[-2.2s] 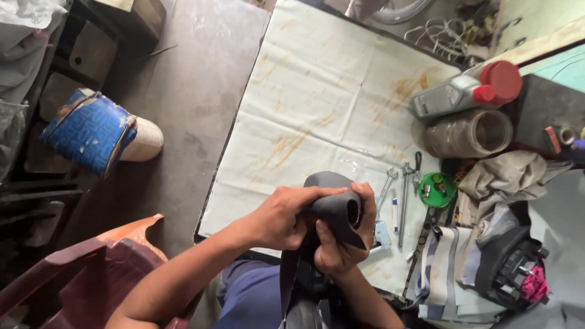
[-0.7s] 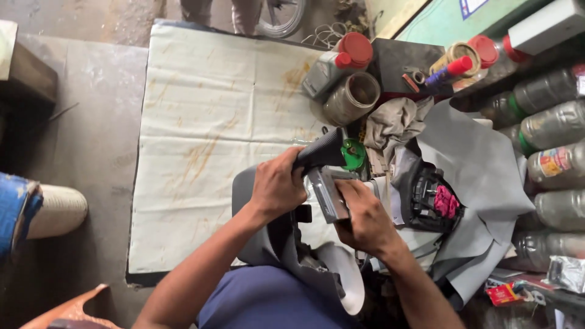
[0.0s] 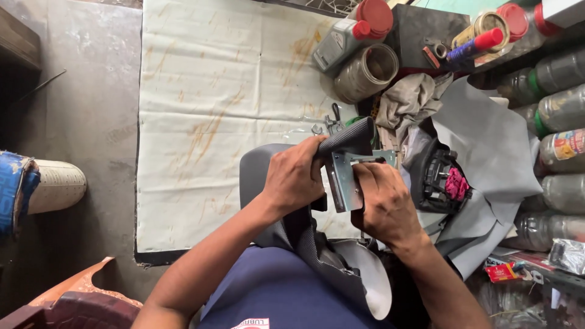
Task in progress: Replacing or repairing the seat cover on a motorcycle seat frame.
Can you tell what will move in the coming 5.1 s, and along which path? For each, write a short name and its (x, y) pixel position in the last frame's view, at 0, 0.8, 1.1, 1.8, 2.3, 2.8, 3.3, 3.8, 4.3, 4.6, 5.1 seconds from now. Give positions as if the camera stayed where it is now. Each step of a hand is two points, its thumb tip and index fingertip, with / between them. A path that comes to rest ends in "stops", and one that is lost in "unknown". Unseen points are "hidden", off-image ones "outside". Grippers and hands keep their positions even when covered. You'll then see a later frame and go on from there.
motorcycle seat with black cover: (297, 215) (283, 215) (260, 204) (264, 179) (258, 168) (255, 175) (263, 184) (269, 187) (268, 180) (267, 182) (270, 185)
metal staple gun: (352, 178) (336, 197) stops
left hand: (317, 162)/(326, 136) (278, 156)/(278, 133) (244, 149)/(242, 131) (256, 129)/(265, 102) (251, 134)/(268, 119) (255, 124)/(258, 112) (265, 132)/(270, 128) (265, 132)/(277, 100) (265, 132)/(273, 99) (270, 131)/(276, 100) (271, 119)/(274, 89)
right hand: (356, 187)/(357, 164) (341, 211)/(342, 199) (320, 171)/(330, 157) (294, 103)/(275, 98) (290, 100)/(271, 85) (279, 108)/(279, 100) (287, 143)/(296, 142) (282, 136)/(286, 135) (281, 123)/(284, 104) (288, 140)/(301, 142) (273, 134)/(283, 137)

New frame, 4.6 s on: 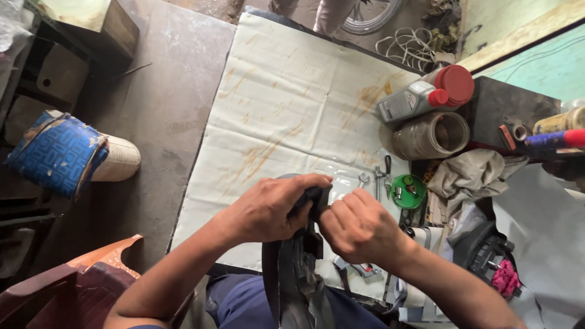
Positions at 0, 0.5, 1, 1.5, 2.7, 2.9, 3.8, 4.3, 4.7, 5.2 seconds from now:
motorcycle seat with black cover: (291, 260) (293, 262) (297, 260) (298, 261) (288, 267) (289, 252) (313, 226) (265, 240) (252, 219) (252, 221)
metal staple gun: (356, 269) (356, 269) (356, 269) (340, 259) (335, 223) (342, 251) (356, 270) stops
left hand: (309, 203)/(324, 178) (313, 195)/(325, 164) (306, 198)/(321, 164) (307, 200)/(330, 168) (295, 204)/(326, 170) (298, 191)/(325, 157) (292, 323)/(268, 298) (210, 165)/(208, 169) (248, 143)/(236, 124) (287, 138)/(273, 148)
right hand: (325, 217)/(338, 223) (310, 204)/(319, 210) (352, 226)/(353, 211) (333, 269)/(336, 265) (345, 234)/(344, 220) (350, 269)/(351, 247) (339, 195)/(338, 177) (323, 225)/(328, 202) (276, 231)/(301, 215) (251, 233)/(277, 207)

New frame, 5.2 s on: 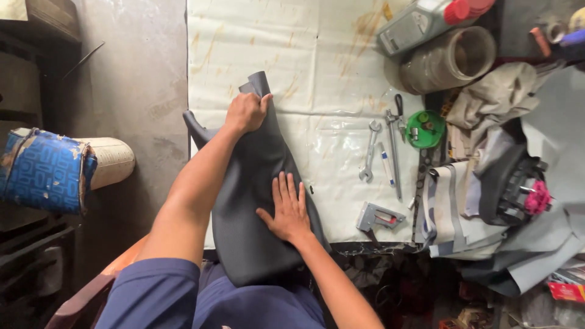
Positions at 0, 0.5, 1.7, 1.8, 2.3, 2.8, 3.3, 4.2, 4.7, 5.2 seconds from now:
motorcycle seat with black cover: (256, 196) (256, 194) (251, 183) (253, 185) (254, 183) (245, 183) (218, 166) (237, 192) (222, 197) (231, 194)
left hand: (270, 95)/(257, 110) (258, 100)/(251, 118) (261, 104)/(244, 130) (261, 105)/(245, 130) (256, 108)/(244, 115) (261, 109)/(257, 112) (250, 101)/(244, 100) (258, 118)/(253, 117) (248, 125)/(231, 114) (254, 123)/(249, 122)
right hand: (258, 209)/(279, 175) (251, 147)/(272, 121) (223, 87)/(232, 84) (222, 88)/(232, 85) (218, 90)/(235, 89) (267, 99)/(261, 104) (258, 90)/(256, 88) (257, 109)/(252, 110) (258, 111)/(261, 115) (256, 108)/(274, 91)

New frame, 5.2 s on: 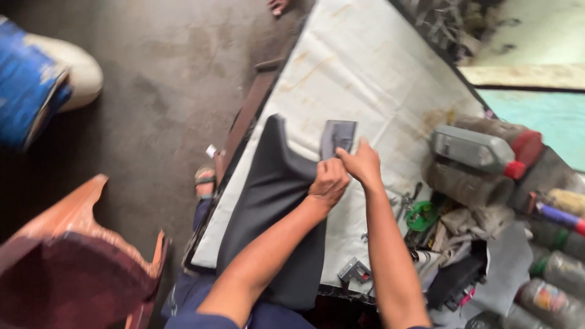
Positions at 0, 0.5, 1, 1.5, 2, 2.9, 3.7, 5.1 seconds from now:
motorcycle seat with black cover: (279, 219) (308, 248) outside outside (406, 322) outside outside (393, 293)
metal staple gun: (354, 272) (354, 272) (354, 272) (354, 272) (354, 272) outside outside hidden
left hand: (339, 171)/(333, 165) (288, 215)/(279, 183) outside outside/(498, 318) (465, 304)/(471, 290) (472, 313)/(480, 302) (469, 309)/(480, 292) (403, 324)/(411, 274)
right hand: (338, 150)/(359, 141) (410, 217)/(407, 214) (482, 307)/(493, 292) (459, 309)/(474, 297) (406, 263)/(403, 250) outside/(461, 314) outside (370, 299)/(388, 276)

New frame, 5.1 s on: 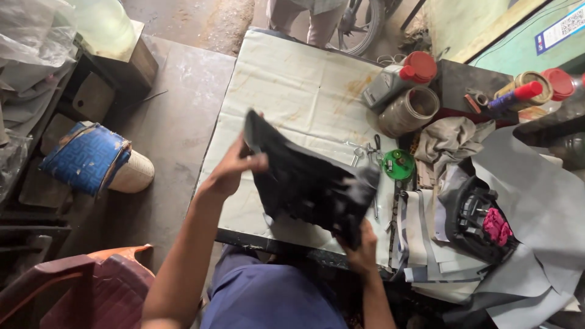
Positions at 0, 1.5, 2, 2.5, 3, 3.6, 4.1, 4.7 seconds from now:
motorcycle seat with black cover: (311, 187) (251, 173) (273, 169) (247, 206) (246, 186) (245, 178) (246, 179) (253, 176)
left hand: (261, 148)/(261, 122) (268, 161)/(285, 152) (286, 133)/(289, 104) (285, 148)/(270, 152) (282, 145)/(263, 148) (280, 150)/(263, 152) (266, 152)/(260, 151) (273, 140)/(268, 138)
right hand: (333, 239)/(346, 214) (272, 163)/(287, 155) (340, 107)/(343, 113) (322, 152)/(328, 155) (232, 191)/(256, 169) (251, 143)/(271, 142) (256, 139)/(275, 137) (249, 141)/(270, 150)

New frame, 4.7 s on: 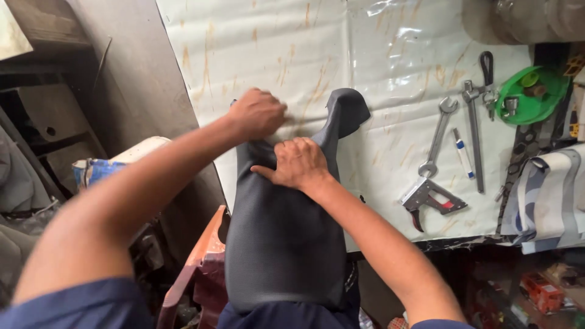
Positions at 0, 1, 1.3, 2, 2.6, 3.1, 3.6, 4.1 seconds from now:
motorcycle seat with black cover: (285, 224) (277, 218) (280, 224) (285, 224) (267, 149) (271, 169) (275, 185) (275, 178)
blue and white utility knife: (463, 153) (463, 153) (463, 153) (463, 153) (463, 153) (464, 149) (380, 230) (333, 248)
left hand: (282, 125)/(272, 122) (262, 163)/(251, 143) (260, 163)/(250, 144) (290, 151)/(263, 116) (303, 212)/(316, 197) (301, 224)/(294, 211) (300, 224)/(302, 218) (295, 216)/(296, 208)
right hand: (253, 170)/(286, 158) (250, 164)/(281, 163) (249, 168)/(277, 165) (308, 238)/(309, 229) (427, 203)/(425, 197) (459, 157)/(469, 150) (386, 232)/(378, 234) (337, 245)/(331, 248)

